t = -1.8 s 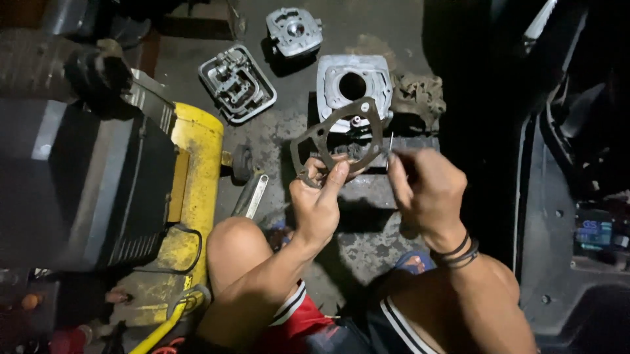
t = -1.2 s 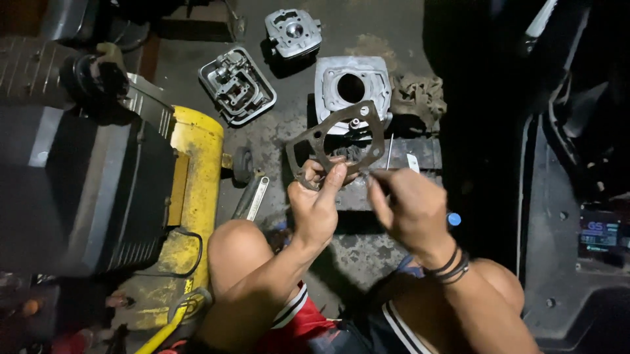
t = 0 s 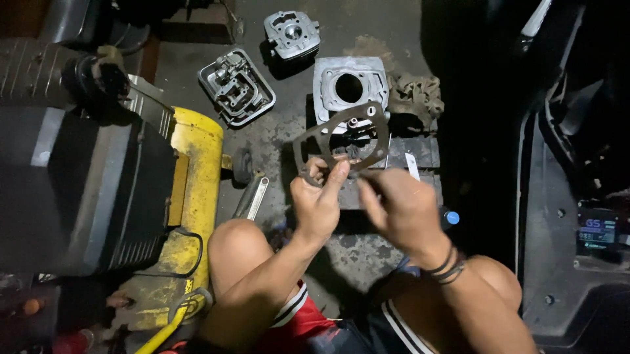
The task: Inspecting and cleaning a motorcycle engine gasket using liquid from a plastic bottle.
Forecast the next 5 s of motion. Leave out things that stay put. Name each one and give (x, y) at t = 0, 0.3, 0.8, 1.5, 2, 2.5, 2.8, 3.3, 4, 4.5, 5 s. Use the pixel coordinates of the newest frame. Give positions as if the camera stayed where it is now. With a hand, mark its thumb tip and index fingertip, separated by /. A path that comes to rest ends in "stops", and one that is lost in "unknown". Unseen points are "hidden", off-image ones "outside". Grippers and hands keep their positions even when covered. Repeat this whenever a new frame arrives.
metal engine cylinder gasket: (343, 144) (363, 156) (371, 144) (363, 142) (357, 147) (356, 165) (354, 155) (354, 158) (352, 157) (349, 161) (349, 163)
small gray abrasive wad: (356, 177) (415, 159) (407, 156) (384, 174) (374, 185) (382, 151) (375, 146) (352, 167) (357, 162) (358, 162) (365, 158)
left hand: (349, 165)/(345, 167) (352, 167)/(352, 161) (379, 185)/(356, 147) (367, 177)/(356, 165) (336, 156)/(350, 164) (340, 160)/(352, 174) (336, 165)/(352, 151) (340, 168)/(359, 167) (340, 170)/(358, 167) (337, 169)/(355, 160) (335, 170)/(353, 158)
right hand: (363, 178)/(366, 178) (419, 159)/(418, 158) (416, 160)/(415, 157) (396, 173)/(394, 172) (386, 187)/(383, 185) (392, 150)/(392, 146) (384, 149)/(382, 146) (363, 164)/(362, 160) (369, 160)/(371, 158) stops

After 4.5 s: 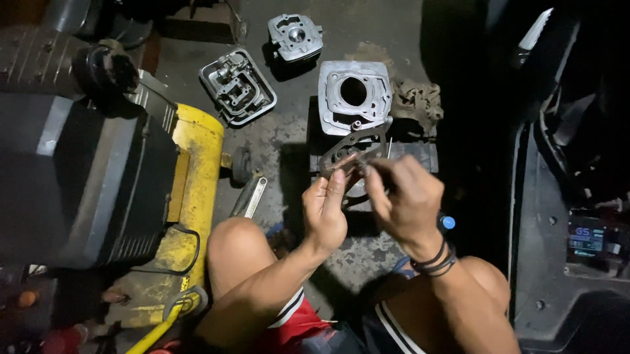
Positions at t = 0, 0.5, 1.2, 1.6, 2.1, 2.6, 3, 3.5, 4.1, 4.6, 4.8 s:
small gray abrasive wad: (364, 163) (371, 160) (366, 164) (372, 162) (370, 167) (373, 164) (372, 164) (382, 156) (372, 166) stops
left hand: (343, 170)/(361, 161) (341, 170)/(358, 159) (342, 171)/(358, 159) (340, 173)/(356, 161) (340, 173)/(355, 162) (333, 171)/(348, 160) (329, 170)/(345, 158) (331, 164)/(350, 151) (342, 173)/(365, 156) (338, 174)/(357, 151) (341, 175)/(358, 152)
right hand: (372, 161)/(374, 157) (373, 162)/(374, 159) (376, 165)/(374, 162) (377, 164)/(377, 160) (379, 165)/(381, 163) (378, 166)/(376, 164) (379, 165)/(378, 166) (391, 156)/(392, 155) (368, 172)/(370, 171) (373, 166)/(372, 164) (370, 170)/(370, 166)

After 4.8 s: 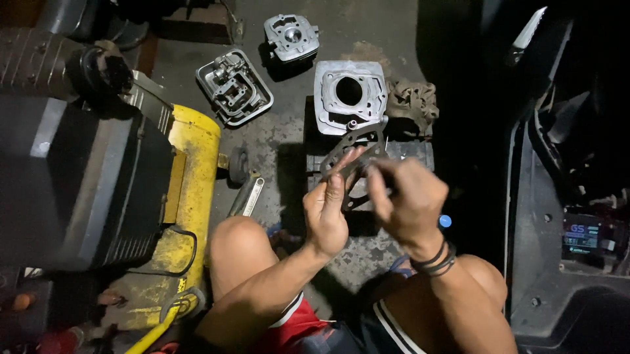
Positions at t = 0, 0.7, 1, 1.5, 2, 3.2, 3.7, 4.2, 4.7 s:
small gray abrasive wad: (368, 164) (350, 176) (376, 152) (375, 154) (379, 154) (382, 153) (370, 162) (354, 176) (344, 176)
right hand: (369, 169)/(369, 165) (356, 178)/(358, 174) (372, 161)/(374, 164) (376, 164)/(375, 164) (378, 160)/(377, 160) (382, 156)/(380, 157) (376, 161)/(374, 160) (361, 172)/(364, 170) (356, 175)/(358, 172)

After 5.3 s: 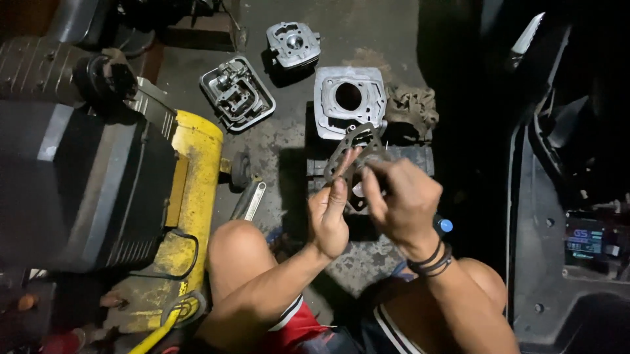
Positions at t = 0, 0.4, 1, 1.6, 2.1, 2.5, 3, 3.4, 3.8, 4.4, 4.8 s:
small gray abrasive wad: (364, 165) (362, 165) (354, 176) (362, 168) (363, 168) (351, 182) (360, 176) (348, 182) (371, 164) (351, 173) (366, 159)
left hand: (342, 178)/(359, 154) (341, 175)/(362, 156) (339, 177)/(364, 171) (337, 177)/(357, 155) (337, 169)/(365, 171) (335, 172)/(359, 171) (333, 174)/(356, 154) (338, 174)/(357, 156) (336, 176)/(354, 156) stops

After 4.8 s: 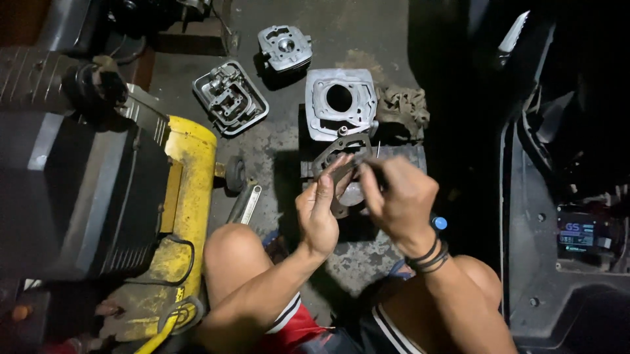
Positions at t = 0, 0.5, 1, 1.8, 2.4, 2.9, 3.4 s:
metal engine cylinder gasket: (345, 171) (344, 171) (338, 170) (367, 176) (346, 157) (352, 166) (365, 179)
small gray abrasive wad: (359, 161) (363, 159) (363, 168) (405, 171) (385, 183) (373, 174) (383, 177)
left hand: (327, 176)/(345, 157) (324, 175)/(345, 157) (312, 169)/(334, 153) (318, 179)/(345, 149) (336, 180)/(348, 160) (355, 201)/(353, 168) (373, 220)/(367, 183)
right hand: (363, 167)/(362, 165) (367, 164)/(365, 162) (373, 166)/(373, 165) (414, 170)/(409, 172) (393, 185)/(391, 177) (383, 174)/(381, 169) (394, 177)/(392, 173)

